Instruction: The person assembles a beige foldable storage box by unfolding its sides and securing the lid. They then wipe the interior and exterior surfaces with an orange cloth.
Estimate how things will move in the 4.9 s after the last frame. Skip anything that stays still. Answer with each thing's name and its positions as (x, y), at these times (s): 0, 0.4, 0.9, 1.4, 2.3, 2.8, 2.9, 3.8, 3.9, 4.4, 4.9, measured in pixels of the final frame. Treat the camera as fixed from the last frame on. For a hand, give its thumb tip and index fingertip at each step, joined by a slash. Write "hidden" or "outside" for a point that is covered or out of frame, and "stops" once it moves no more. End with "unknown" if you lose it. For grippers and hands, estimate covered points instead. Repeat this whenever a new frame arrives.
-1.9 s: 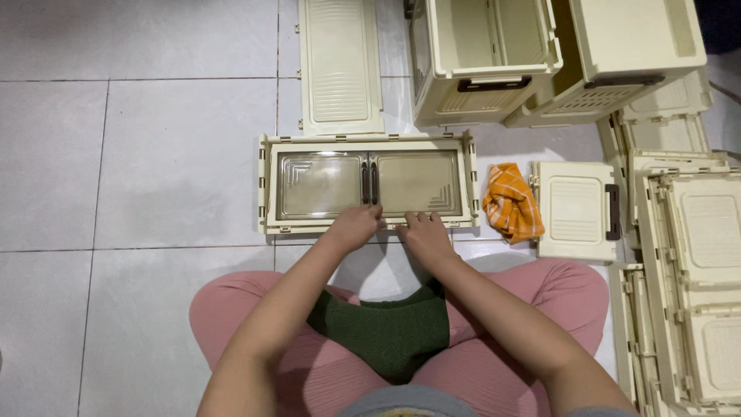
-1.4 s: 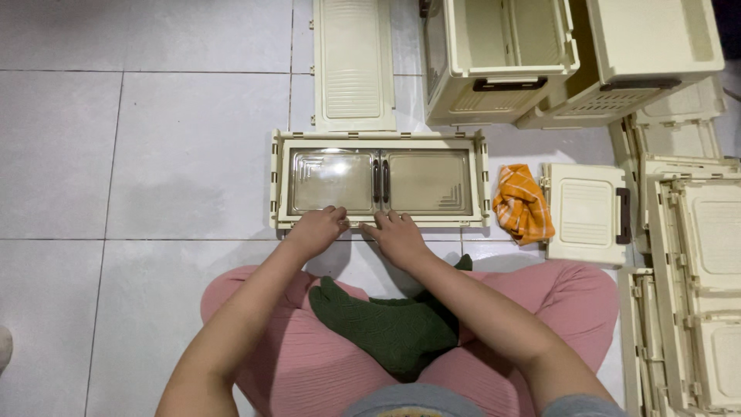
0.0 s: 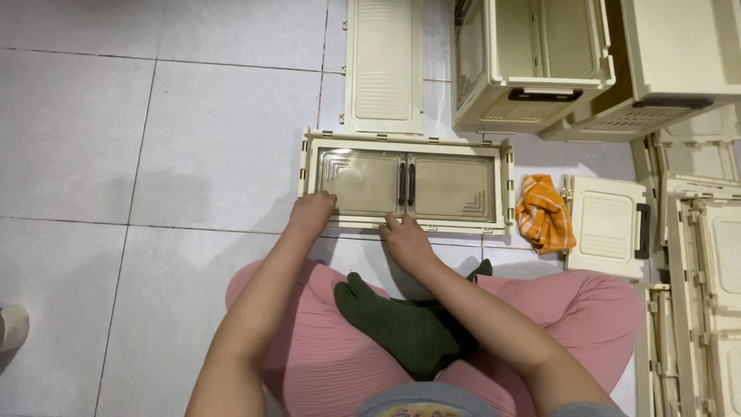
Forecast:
beige box frame with transparent double doors: (406, 184) (412, 208) (412, 263) stops
long beige ribbed panel: (383, 50) (383, 50) (383, 50) (383, 50) (355, 67) (384, 161) (391, 155) (420, 215) (417, 215) (415, 211) (416, 208)
left hand: (324, 206)/(327, 207) (341, 230)/(336, 230) (358, 216)/(357, 208) (355, 144)/(327, 121) (291, 134)/(288, 128) (277, 197)/(284, 182) (293, 184)/(292, 181) (403, 161)/(380, 175) (404, 162)/(381, 176) (393, 167)/(372, 179) (387, 164)/(375, 161)
right hand: (391, 239)/(385, 228) (394, 261)/(392, 254) (397, 228)/(396, 219) (409, 159)/(421, 129) (424, 156)/(431, 135) (431, 154)/(442, 141) (437, 161)/(449, 145) (508, 192)/(537, 170) (504, 186)/(521, 165) (496, 183)/(503, 167) (494, 183)/(500, 171)

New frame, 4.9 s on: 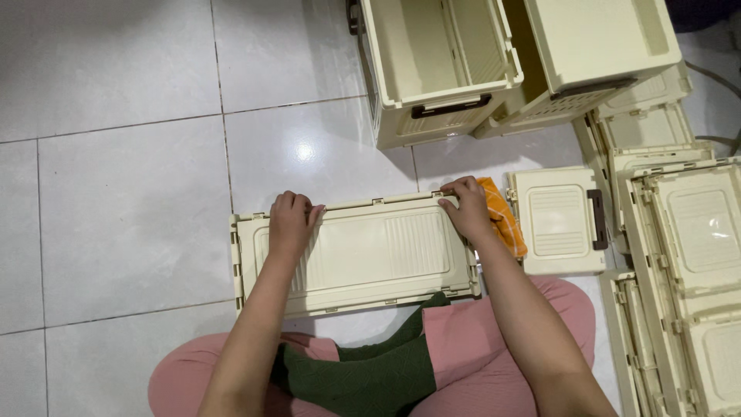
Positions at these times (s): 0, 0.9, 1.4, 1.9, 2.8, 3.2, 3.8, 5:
left hand: (322, 208)/(308, 207) (387, 215)/(377, 202) (379, 214)/(375, 203) (380, 216)/(364, 207) (319, 220)/(306, 216) (320, 222)/(306, 218) (273, 227)/(266, 223) (410, 241)/(401, 223)
right hand: (440, 203)/(444, 189) (440, 202)/(444, 193) (437, 201)/(443, 194) (437, 201)/(443, 195) (336, 213)/(340, 205) (328, 213)/(332, 213) (331, 213)/(335, 213) (452, 243)/(449, 218)

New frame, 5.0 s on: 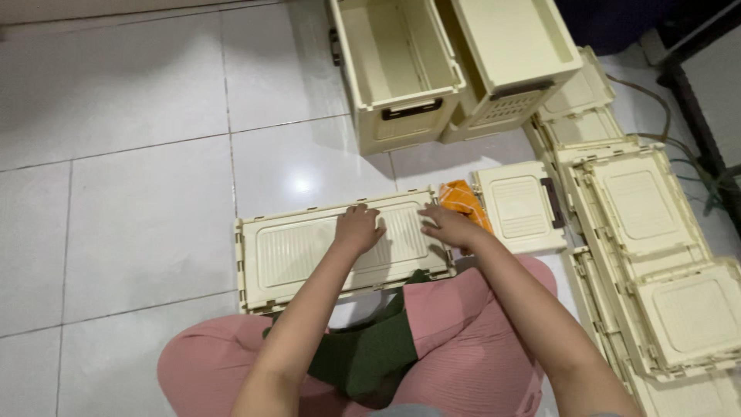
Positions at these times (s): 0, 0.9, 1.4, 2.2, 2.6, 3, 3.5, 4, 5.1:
long beige ribbed panel: (344, 247) (344, 247) (344, 247) (344, 247) (331, 245) (340, 237) (439, 218) stops
small beige panel with brown handle: (519, 206) (521, 204) (523, 183) (370, 236) (375, 231) (382, 217) (306, 236) (313, 240) (310, 241)
small beige panel with brown handle: hidden (522, 213) (523, 190) (376, 241) (382, 237) (392, 217) stops
left hand: (384, 229)/(376, 215) (506, 223)/(488, 218) (466, 194)/(464, 190) (341, 237)/(328, 223) (327, 294)/(324, 229) (339, 278)/(336, 222) (258, 232)/(257, 229) (290, 249)/(276, 236) (277, 245)/(271, 212)
right hand: (423, 230)/(419, 210) (535, 226)/(576, 214) (546, 197)/(577, 192) (397, 247)/(417, 234) (406, 243)/(423, 228) (413, 224)/(427, 208) (327, 244)/(350, 227) (327, 255)/(353, 236) (320, 258)/(354, 238)

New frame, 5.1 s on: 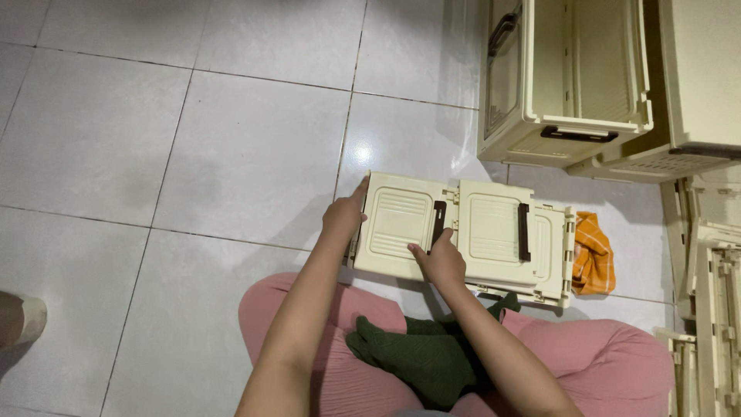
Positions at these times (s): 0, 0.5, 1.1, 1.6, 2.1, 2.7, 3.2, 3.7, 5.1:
beige box frame with transparent double doors: (475, 287) (475, 287) (475, 287) (475, 287) (475, 287) (450, 280) (444, 279) (438, 283) (523, 267)
long beige ribbed panel: (546, 248) (546, 248) (546, 248) (546, 248) (546, 248) (419, 224) (399, 223) (413, 201) (464, 217)
small beige panel with brown handle: (401, 226) (400, 226) (400, 229) (403, 226) (398, 226) (370, 218) (346, 213) stops
small beige panel with brown handle: (494, 229) (494, 229) (494, 229) (494, 229) (495, 227) (471, 222) (449, 219) (454, 229) (494, 222)
left hand: (360, 217)/(364, 181) (354, 244)/(349, 205) (356, 252)/(352, 201) (359, 249)/(355, 199) (461, 257)/(458, 211) (442, 229)/(426, 196) (442, 250)/(411, 195) (441, 251)/(412, 210) (539, 196)/(546, 172)
right hand: (409, 246)/(446, 237) (408, 249)/(445, 237) (408, 285)/(395, 258) (427, 263)/(430, 262) (477, 276)/(493, 287) (539, 255)/(542, 242) (513, 260)/(519, 242) (512, 256)/(517, 237) (534, 230)/(533, 230)

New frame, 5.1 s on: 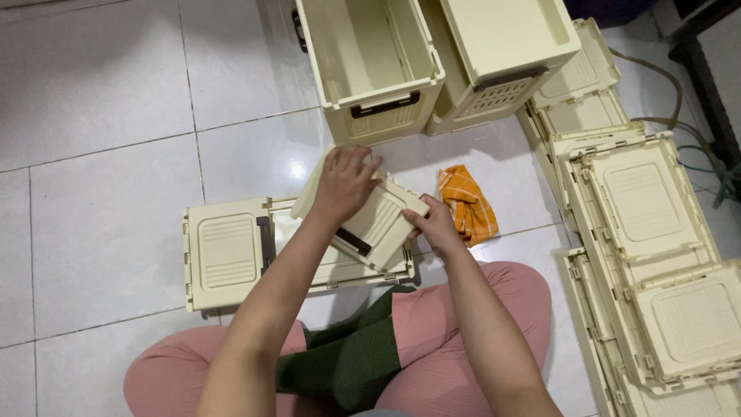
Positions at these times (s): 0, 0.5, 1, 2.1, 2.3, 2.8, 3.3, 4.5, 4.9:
small beige panel with brown handle: (365, 214) (361, 231) (369, 229) (370, 232) (370, 234) (366, 229) (364, 229) (404, 230) (417, 232)
left hand: (381, 180)/(377, 157) (373, 167)/(362, 177) (393, 187)/(366, 186) (399, 202)/(371, 173) (401, 234)/(374, 178) (404, 268)/(387, 204) (403, 263)/(387, 210) (391, 246)/(398, 225) (365, 253)/(364, 236)
right hand: (404, 210)/(407, 209) (449, 183)/(432, 194) (410, 208)/(408, 205) (403, 224)/(403, 204) (402, 227)/(404, 205) (412, 256)/(403, 206) (410, 250)/(407, 212) (422, 262)/(444, 222) (431, 258)/(451, 223)

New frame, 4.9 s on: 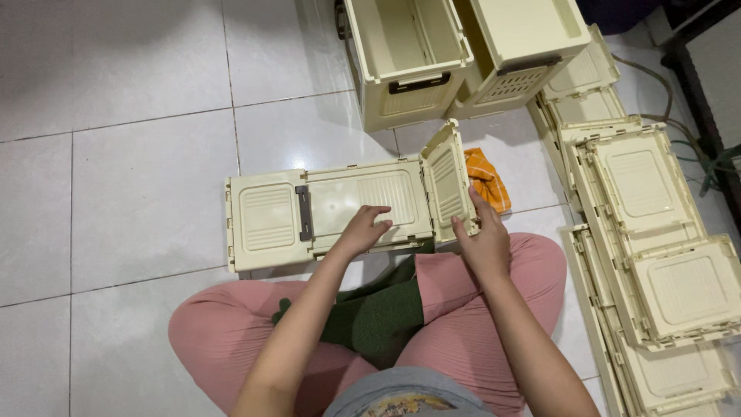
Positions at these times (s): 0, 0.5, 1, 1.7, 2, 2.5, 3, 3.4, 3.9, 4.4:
long beige ribbed panel: (337, 208) (337, 208) (337, 208) (337, 208) (344, 206) (353, 195) (350, 180) (342, 160) stops
small beige panel with brown handle: (269, 218) (273, 217) (276, 216) (241, 198) (233, 195) (243, 210) (260, 230) stops
left hand: (389, 222)/(387, 208) (318, 248)/(327, 217) (306, 259)/(320, 225) (255, 225)/(258, 217) (230, 226)/(222, 197) (239, 234)/(216, 204) (244, 164)/(248, 166) stops
right hand: (455, 218)/(474, 187) (391, 225)/(394, 206) (351, 257)/(338, 224) (355, 240)/(341, 223) (364, 231)/(350, 211) (379, 208)/(365, 200) (370, 184)/(357, 179) (328, 166)/(317, 155) (268, 180)/(275, 172) (260, 171)/(276, 167)

